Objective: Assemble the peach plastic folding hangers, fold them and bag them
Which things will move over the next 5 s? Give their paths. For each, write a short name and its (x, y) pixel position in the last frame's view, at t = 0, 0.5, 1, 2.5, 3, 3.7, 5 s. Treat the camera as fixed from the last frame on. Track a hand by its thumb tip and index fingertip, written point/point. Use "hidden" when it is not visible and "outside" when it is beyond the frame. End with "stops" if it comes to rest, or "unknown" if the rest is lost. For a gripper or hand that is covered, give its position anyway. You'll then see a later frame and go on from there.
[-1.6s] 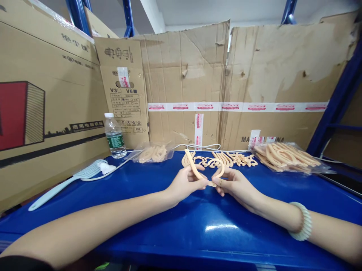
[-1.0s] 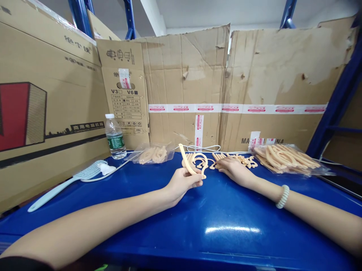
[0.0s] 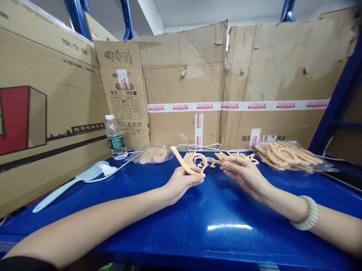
peach plastic hanger arm: (183, 163) (186, 166) (190, 171) (184, 160) (195, 186) (196, 174) (193, 178)
peach plastic hanger hook: (203, 157) (199, 166) (202, 173) (210, 148) (212, 169) (212, 163) (211, 166)
peach plastic hanger arm: (215, 161) (226, 159) (223, 167) (222, 169) (230, 188) (228, 177) (227, 181)
left hand: (208, 178)/(200, 172) (211, 184)/(202, 177) (213, 191)/(206, 180) (192, 160)/(191, 160) (182, 184)/(183, 182) (185, 173)/(186, 174) (181, 179)/(182, 177)
right hand: (224, 163)/(224, 160) (217, 177)/(216, 171) (215, 185)/(212, 179) (237, 167)/(238, 166) (245, 186)/(245, 187) (242, 178)/(242, 179) (245, 183)/(247, 182)

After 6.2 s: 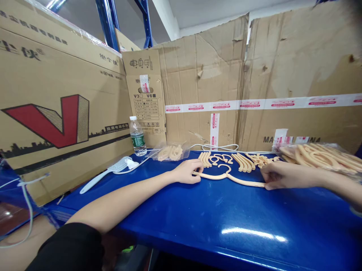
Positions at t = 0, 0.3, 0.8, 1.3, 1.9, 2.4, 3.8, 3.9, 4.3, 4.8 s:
peach plastic hanger arm: (200, 157) (200, 157) (200, 157) (200, 157) (198, 158) (196, 151) (208, 174) (208, 176) (209, 184) (211, 187)
peach plastic hanger hook: hidden hidden hidden (231, 157) (229, 152) (233, 161) (250, 174) (248, 175) (243, 170) (245, 172)
left hand: (197, 176)/(199, 175) (202, 169)/(203, 168) (197, 162)/(204, 164) (195, 165)/(204, 166) (198, 167)/(203, 166) (198, 161)/(201, 159) (230, 190)/(221, 185) (230, 191)/(221, 188) (231, 193)/(224, 194) (232, 197)/(224, 199)
right hand: (265, 186)/(272, 185) (264, 186)/(269, 186) (250, 170)/(252, 173) (233, 160)/(230, 160) (229, 157)/(229, 158) (243, 160)/(242, 162) (241, 187)/(240, 184) (240, 189)/(237, 185) (239, 189)/(236, 187) (236, 193)/(238, 192)

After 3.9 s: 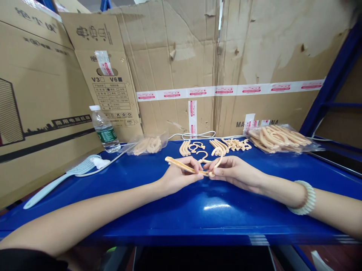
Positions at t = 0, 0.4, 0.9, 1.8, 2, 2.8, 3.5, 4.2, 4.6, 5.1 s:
peach plastic hanger arm: (182, 166) (182, 173) (185, 176) (185, 160) (186, 160) (181, 156) (182, 158) stops
peach plastic hanger hook: (219, 159) (215, 154) (217, 156) (219, 155) (217, 156) (205, 149) (202, 154) (198, 159) (201, 156) (201, 156)
peach plastic hanger arm: (214, 147) (214, 147) (214, 147) (214, 147) (214, 147) (216, 144) (208, 139) (218, 150) (220, 155) (216, 153)
left hand: (204, 176)/(196, 175) (205, 178)/(198, 180) (206, 182)/(199, 185) (206, 177)/(202, 163) (209, 180)/(205, 170) (207, 170)/(205, 168) (207, 176)/(202, 171) (206, 178)/(202, 172) (206, 178)/(202, 172) (205, 178)/(199, 172)
right hand: (212, 173)/(211, 169) (212, 173)/(209, 172) (209, 178)/(212, 176) (207, 175)/(209, 175) (208, 175)/(205, 175) (216, 149)/(214, 153) (217, 153)/(214, 142) (211, 170)/(208, 163) (211, 176)/(208, 167) (209, 177)/(209, 170)

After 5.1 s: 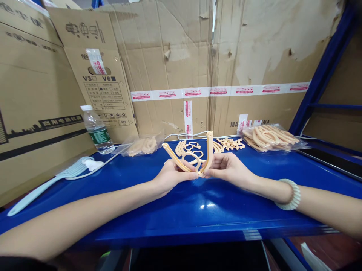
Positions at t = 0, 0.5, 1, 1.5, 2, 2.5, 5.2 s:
peach plastic hanger arm: (176, 160) (175, 159) (181, 153) (184, 165) stops
peach plastic hanger hook: (196, 156) (198, 150) (203, 139) (200, 151) stops
peach plastic hanger arm: (210, 153) (219, 151) (216, 158) (214, 161) (215, 161) (217, 162) (219, 162)
left hand: (200, 177)/(194, 172) (200, 172)/(195, 169) (175, 150)/(174, 147) (175, 166)/(176, 167) (179, 170)/(184, 164) (181, 166)/(185, 164) (178, 155)/(178, 155)
right hand: (204, 176)/(204, 169) (204, 172)/(207, 164) (227, 159)/(227, 156) (225, 164)/(223, 160) (225, 166)/(222, 162) (226, 164)/(227, 162) unknown

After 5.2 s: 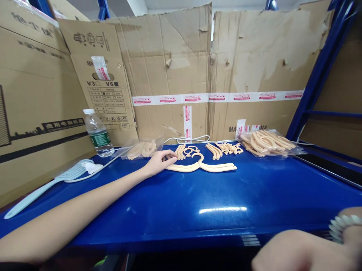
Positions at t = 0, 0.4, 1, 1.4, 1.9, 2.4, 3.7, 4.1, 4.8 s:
peach plastic hanger arm: (217, 166) (217, 166) (215, 166) (213, 165) (213, 164) (210, 164) stops
peach plastic hanger hook: hidden hidden hidden hidden hidden (193, 148) (193, 148) (194, 148) (197, 139)
left hand: (177, 159)/(177, 158) (176, 159)/(178, 159) (179, 171)/(177, 168) (178, 168)/(176, 167) (178, 165)/(178, 165) (168, 157)/(179, 156) (167, 158)/(179, 157) (168, 158)/(178, 157) (170, 159)/(175, 161)

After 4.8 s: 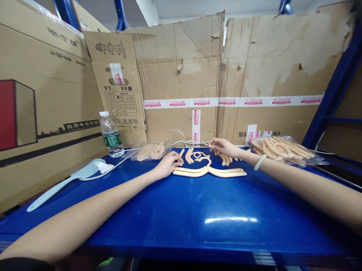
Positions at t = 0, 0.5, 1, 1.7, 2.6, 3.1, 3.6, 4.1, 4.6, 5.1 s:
peach plastic hanger arm: (180, 155) (188, 143) (197, 165) (188, 174) (189, 176) (187, 173) (191, 166) (190, 165) (188, 164) (187, 167)
peach plastic hanger hook: (207, 144) (216, 155) (218, 148) (215, 159) (220, 163) (220, 166) (212, 161) (209, 158) (207, 161) (199, 167)
peach plastic hanger arm: (222, 158) (222, 158) (222, 158) (222, 158) (222, 158) (222, 158) (222, 158) (220, 153) (214, 152) (206, 154)
left hand: (179, 162)/(184, 165) (186, 153)/(190, 153) (209, 182)/(203, 170) (208, 181)/(196, 184) (209, 184)/(197, 188) (210, 184)/(198, 183) (213, 186)/(203, 177) (212, 181)/(205, 174) (211, 182)/(204, 174) (210, 181)/(202, 172)
right hand: (209, 147)/(208, 147) (218, 160)/(214, 157) (217, 164)/(218, 158) (212, 174)/(213, 176) (209, 180)/(217, 180) (209, 181)/(215, 182) (212, 167)/(212, 173) (224, 163)/(220, 165) (223, 153)/(219, 156) (219, 174)/(213, 160)

